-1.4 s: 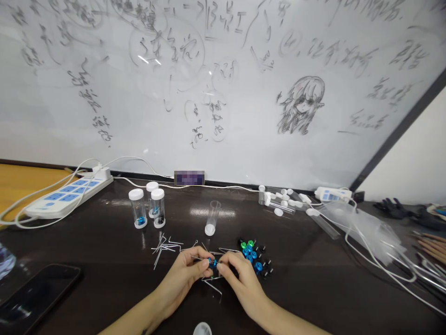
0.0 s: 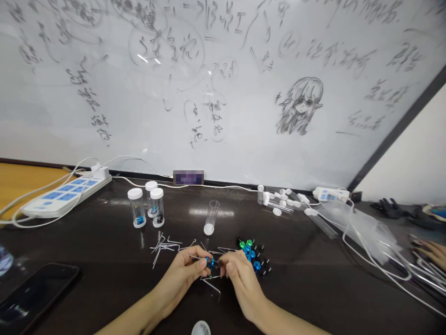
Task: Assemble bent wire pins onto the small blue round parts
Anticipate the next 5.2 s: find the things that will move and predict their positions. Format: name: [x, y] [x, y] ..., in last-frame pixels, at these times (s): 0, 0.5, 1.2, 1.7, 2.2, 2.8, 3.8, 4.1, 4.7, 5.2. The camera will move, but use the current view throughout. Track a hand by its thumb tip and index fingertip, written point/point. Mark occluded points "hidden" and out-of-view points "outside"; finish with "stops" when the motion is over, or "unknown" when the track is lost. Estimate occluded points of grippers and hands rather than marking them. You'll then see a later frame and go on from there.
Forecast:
right hand: [227, 261]/[220, 276] [223, 262]/[220, 276] [223, 261]/[221, 281] [227, 261]/[217, 267] [227, 262]/[218, 269] [217, 270]/[216, 268] [215, 272]/[217, 268] [218, 267]/[217, 273] [216, 270]/[218, 266] [217, 270]/[216, 269]

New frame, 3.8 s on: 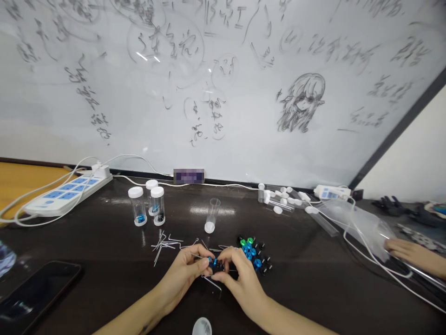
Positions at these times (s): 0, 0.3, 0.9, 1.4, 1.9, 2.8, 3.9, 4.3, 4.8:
right hand: [216, 269]/[218, 266] [219, 264]/[218, 270] [217, 268]/[218, 264] [218, 267]/[217, 266] [220, 263]/[223, 278] [215, 270]/[217, 263] [220, 266]/[218, 262] [221, 266]/[219, 261] [223, 258]/[222, 274]

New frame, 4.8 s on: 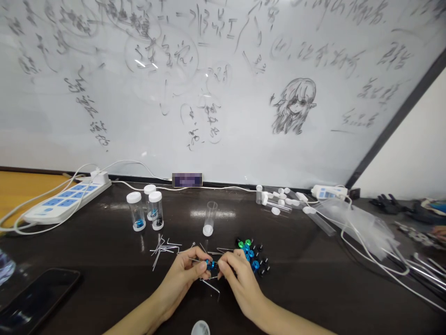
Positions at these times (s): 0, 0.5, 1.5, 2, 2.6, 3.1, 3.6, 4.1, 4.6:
right hand: [220, 260]/[220, 277] [218, 264]/[218, 265] [215, 268]/[217, 271] [215, 268]/[218, 278] [216, 267]/[216, 271] [216, 268]/[217, 269] [216, 269]/[219, 278] [215, 269]/[218, 270] [215, 271]/[220, 276]

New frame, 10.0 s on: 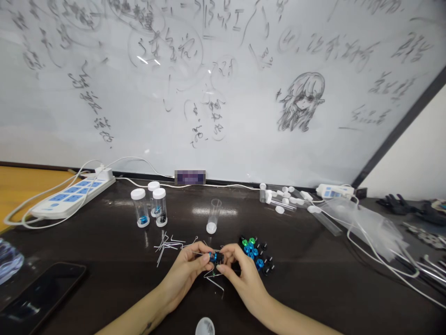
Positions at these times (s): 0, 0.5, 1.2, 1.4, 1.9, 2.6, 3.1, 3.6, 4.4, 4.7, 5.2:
left hand: [212, 255]/[212, 256] [212, 255]/[212, 256] [213, 257]/[213, 255] [212, 257]/[213, 256] [213, 257]/[213, 256] [215, 264]/[215, 260] stops
right hand: [220, 263]/[221, 258] [220, 264]/[221, 261] [225, 255]/[224, 271] [223, 258]/[222, 270] [221, 263]/[222, 269] [225, 261]/[226, 286] [221, 266]/[226, 272] [221, 266]/[223, 268] [219, 265]/[225, 274] [220, 265]/[224, 271] [221, 263]/[223, 279]

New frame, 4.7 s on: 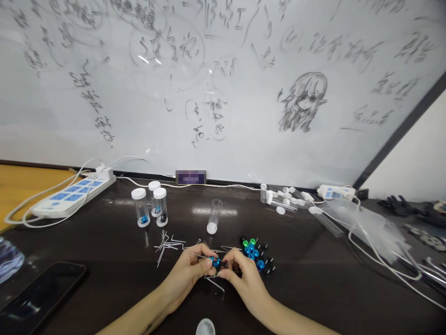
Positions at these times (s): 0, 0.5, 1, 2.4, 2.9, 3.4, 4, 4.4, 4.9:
right hand: [220, 266]/[225, 273] [221, 264]/[224, 280] [223, 264]/[226, 282] [224, 262]/[224, 286] [223, 263]/[218, 260] [221, 265]/[223, 271] [221, 269]/[225, 284] [224, 262]/[221, 273] [227, 258]/[226, 279]

